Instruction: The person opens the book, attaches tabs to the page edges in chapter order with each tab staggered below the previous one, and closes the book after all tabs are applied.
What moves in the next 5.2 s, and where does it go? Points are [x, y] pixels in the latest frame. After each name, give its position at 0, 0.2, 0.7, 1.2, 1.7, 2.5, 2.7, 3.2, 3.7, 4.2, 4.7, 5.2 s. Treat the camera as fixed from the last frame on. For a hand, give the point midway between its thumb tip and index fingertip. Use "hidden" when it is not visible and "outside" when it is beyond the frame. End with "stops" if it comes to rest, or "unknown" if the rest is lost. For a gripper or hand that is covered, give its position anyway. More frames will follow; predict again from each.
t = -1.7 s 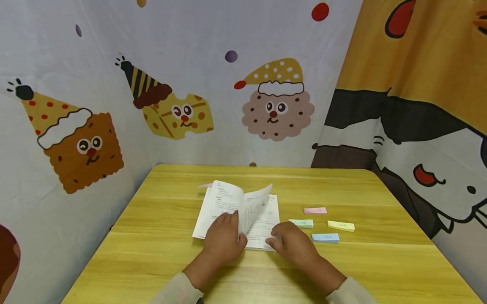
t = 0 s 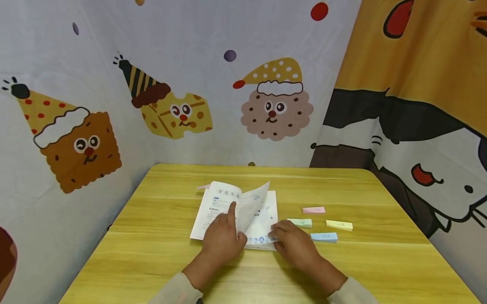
yellow sticky tab: [339, 224] [339, 224] [339, 224] [339, 224] [339, 224] [336, 223] [336, 223] [335, 223] [335, 223] [303, 208] [282, 204] [275, 203]
left hand: [238, 218] [238, 215] [233, 219] [247, 238] stops
right hand: [274, 241] [274, 243] [275, 243] [277, 244] [293, 231] [338, 225] [339, 225] [339, 226] [340, 225] [306, 209] [284, 205] [277, 202]

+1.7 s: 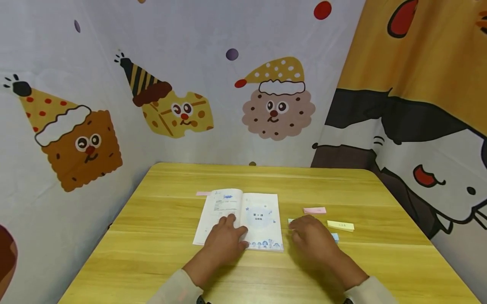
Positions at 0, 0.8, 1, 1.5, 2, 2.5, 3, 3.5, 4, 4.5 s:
yellow sticky tab: [341, 225] [337, 223] [337, 223] [336, 224] [336, 224] [305, 208] [283, 204] [276, 203] stops
right hand: [294, 231] [339, 225] [340, 226] [340, 226] [341, 226] [307, 209] [285, 205] [278, 201] stops

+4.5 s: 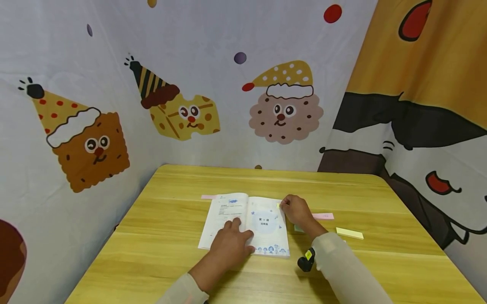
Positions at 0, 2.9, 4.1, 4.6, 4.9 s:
yellow sticky tab: [282, 206] [215, 194] stops
left hand: [254, 244] [255, 246] [236, 213] [252, 243] [258, 251]
right hand: [283, 206] [293, 251] [280, 254] [283, 251] [283, 246]

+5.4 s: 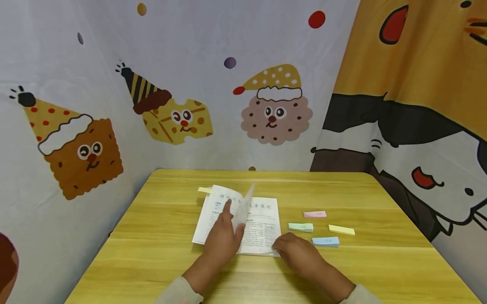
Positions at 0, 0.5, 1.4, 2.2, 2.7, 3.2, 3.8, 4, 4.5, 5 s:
left hand: [238, 215] [243, 241] [249, 247] [252, 236] [236, 220] [249, 246] [232, 215] [239, 234] [247, 234] [233, 215]
right hand: [278, 251] [278, 249] [275, 237] [275, 236] [278, 248] [276, 239] [278, 250] [276, 247] [276, 238] [279, 252]

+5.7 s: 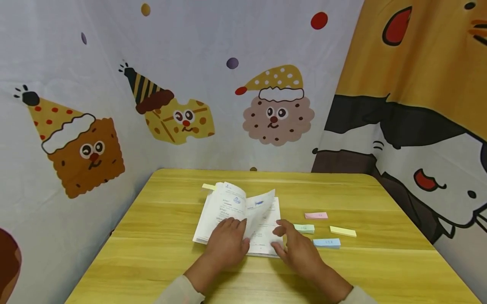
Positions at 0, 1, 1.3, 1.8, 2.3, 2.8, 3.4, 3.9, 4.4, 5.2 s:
left hand: [248, 230] [250, 244] [239, 216] [241, 236] [242, 222] [237, 232] [251, 245] [240, 221] [240, 231] [249, 235]
right hand: [275, 236] [274, 240] [270, 252] [274, 248] [269, 250] [273, 254] [275, 245] [275, 251] [277, 250] [279, 242]

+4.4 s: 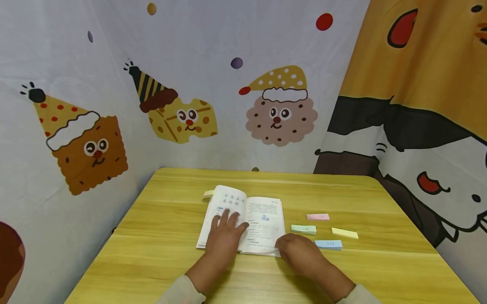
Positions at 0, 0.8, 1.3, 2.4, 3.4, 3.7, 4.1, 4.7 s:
left hand: [242, 231] [251, 235] [241, 218] [255, 242] [243, 236] [256, 243] [255, 242] [239, 218]
right hand: [279, 251] [281, 243] [277, 251] [281, 242] [278, 247] [277, 242] [278, 240] [279, 248]

